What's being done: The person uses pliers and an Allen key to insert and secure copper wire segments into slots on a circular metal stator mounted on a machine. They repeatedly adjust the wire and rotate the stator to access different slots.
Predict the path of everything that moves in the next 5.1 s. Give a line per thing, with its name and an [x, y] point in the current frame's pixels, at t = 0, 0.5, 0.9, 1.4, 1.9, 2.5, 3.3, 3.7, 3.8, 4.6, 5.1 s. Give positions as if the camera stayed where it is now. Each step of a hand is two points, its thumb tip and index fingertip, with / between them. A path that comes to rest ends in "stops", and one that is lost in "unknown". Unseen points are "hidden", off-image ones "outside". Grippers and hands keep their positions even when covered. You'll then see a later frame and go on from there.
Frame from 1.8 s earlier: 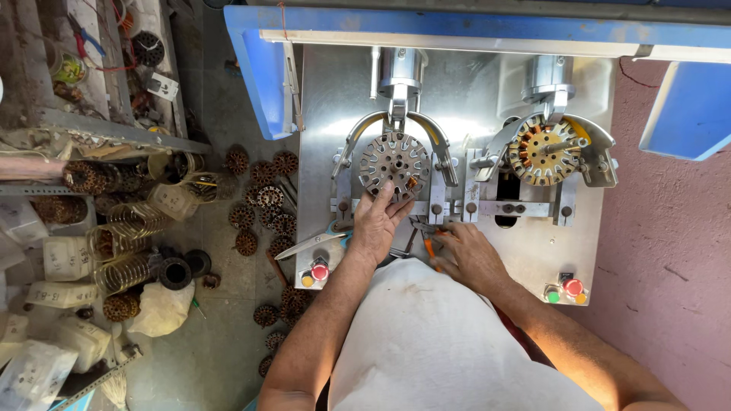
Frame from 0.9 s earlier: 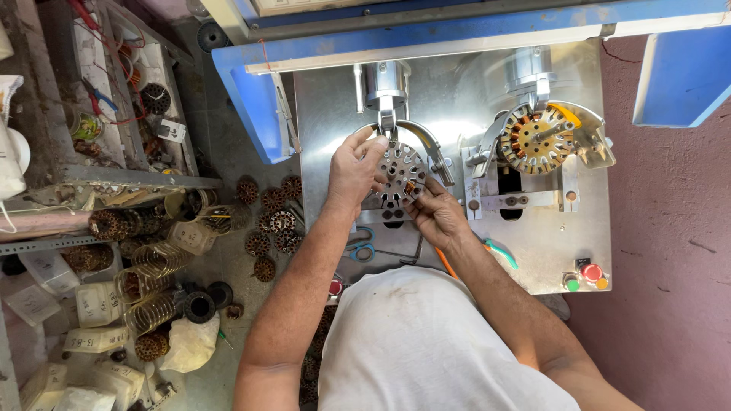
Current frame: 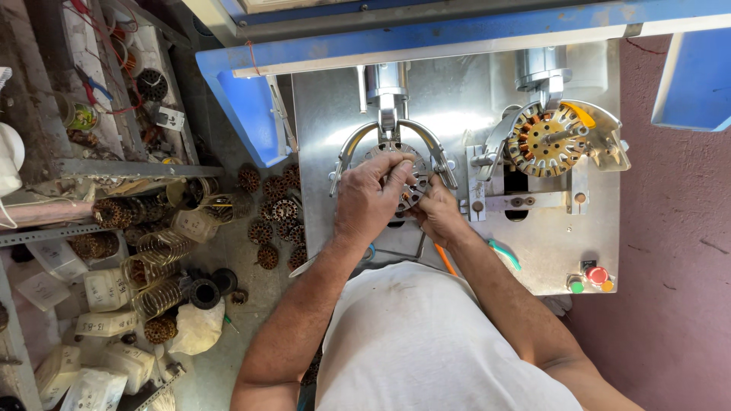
bare silver slotted stator: [396, 176] [392, 178] [392, 178] [392, 178] [396, 181] [392, 181] [379, 203] stops
small copper wire bundle: [416, 202] [422, 203] [426, 220] [458, 245] [446, 223] [458, 242] [395, 334] [319, 382] [283, 401] hidden hidden
left hand: [408, 164]/[412, 155] [413, 189]/[415, 183] [377, 170]/[383, 165] [352, 162]/[346, 162] [397, 195]/[379, 153] [401, 181]/[389, 171] [388, 318]/[392, 305] [339, 370]/[332, 346] [303, 379]/[305, 360] outside [303, 347]/[308, 342]
right hand: [413, 195]/[415, 170] [430, 201]/[427, 192] [438, 221]/[425, 216] [461, 242]/[446, 239] [453, 214]/[441, 203] [460, 238]/[446, 227] [410, 311]/[381, 305] [332, 354]/[301, 367] [290, 386]/[265, 397] [267, 374]/[264, 358] [262, 365]/[260, 350]

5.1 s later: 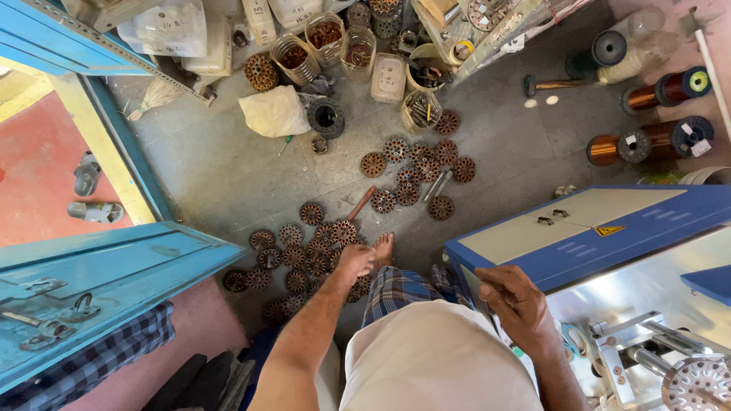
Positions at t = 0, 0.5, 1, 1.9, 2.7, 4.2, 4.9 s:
bare silver slotted stator: [700, 389] [700, 389] [700, 389] [700, 389] [700, 389] [642, 307] [648, 308]
left hand: [375, 250]/[376, 250] [408, 226]/[408, 222] [609, 306]/[603, 295] [614, 330]/[608, 311] [608, 302]/[615, 286] [583, 298]/[600, 275] [591, 299]/[607, 272]
right hand: [482, 289]/[480, 272] [539, 329]/[538, 314] [633, 409]/[635, 396] [642, 342]/[679, 345] [641, 335]/[687, 346] [637, 341]/[679, 340] [632, 339]/[675, 343]

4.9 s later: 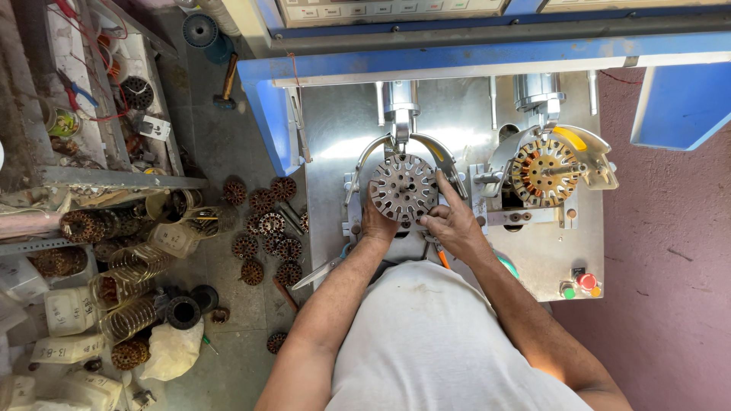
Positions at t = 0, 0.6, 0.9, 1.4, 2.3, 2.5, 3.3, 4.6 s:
left hand: [405, 202]/[382, 180] [398, 205]/[385, 190] [397, 205]/[386, 190] [400, 203]/[388, 189] [398, 214]/[392, 195] [395, 224]/[390, 205] [335, 310]/[316, 285] [352, 298]/[329, 279]
right hand: [424, 220]/[442, 171] [424, 220]/[440, 173] [431, 209]/[444, 176] [437, 202]/[437, 179] [428, 209]/[438, 180] [428, 210]/[439, 182] [434, 236]/[430, 218] [438, 242]/[434, 226]

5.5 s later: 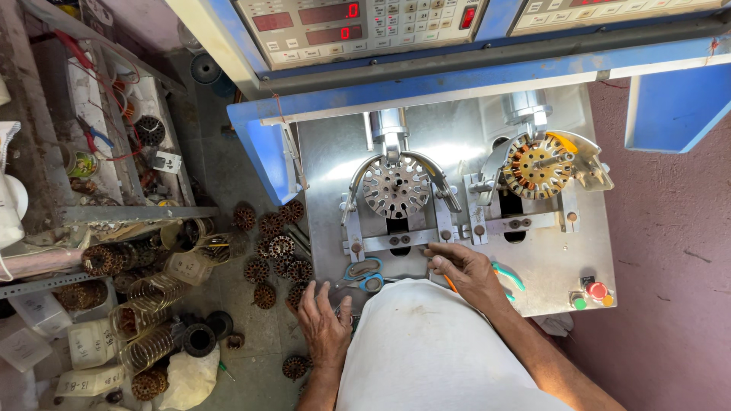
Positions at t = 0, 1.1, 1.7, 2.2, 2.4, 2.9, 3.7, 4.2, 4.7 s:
left hand: [349, 299]/[326, 284] [430, 212]/[363, 182] [429, 210]/[363, 189] [430, 207]/[362, 180] [429, 206]/[362, 181] [430, 203]/[362, 182] [412, 221]/[380, 196] [412, 243]/[411, 227] [415, 242]/[417, 231]
right hand: [437, 261]/[431, 247] [384, 119]/[384, 116] [375, 117]/[382, 114] [381, 123]/[381, 119] [383, 122]/[383, 123] [384, 122]/[387, 121] [448, 213]/[458, 177] [437, 276]/[444, 253] [453, 287]/[455, 277]

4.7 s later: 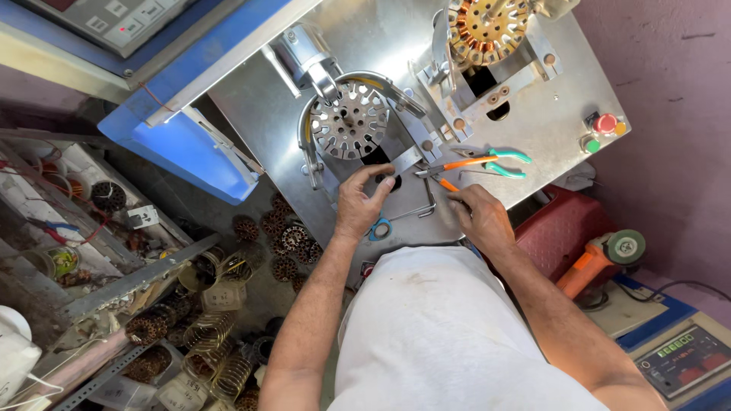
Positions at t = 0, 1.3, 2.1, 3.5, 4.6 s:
orange-handled pliers: [445, 172] [445, 172] [445, 172] [436, 160] [440, 157]
right hand: [454, 207]/[453, 197] [434, 178]/[438, 167] [436, 184]/[442, 175] [428, 194]/[433, 185] [439, 191]/[441, 183]

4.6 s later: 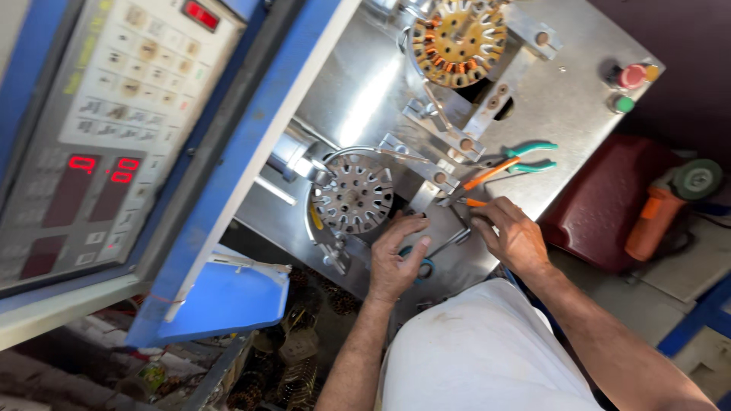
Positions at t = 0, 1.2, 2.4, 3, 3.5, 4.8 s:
thick dark Allen key: [461, 221] [461, 221] [466, 225] [473, 244] [439, 217] [464, 252]
left hand: [428, 239]/[426, 224] [408, 221]/[401, 202] [409, 203]/[401, 184] [386, 185]/[375, 160] [382, 169]/[379, 148] [410, 216]/[328, 239]
right hand: [477, 223]/[476, 213] [451, 251]/[447, 241] [474, 247]/[477, 227] [465, 255]/[458, 247] [450, 240]/[445, 224] [477, 243]/[468, 232]

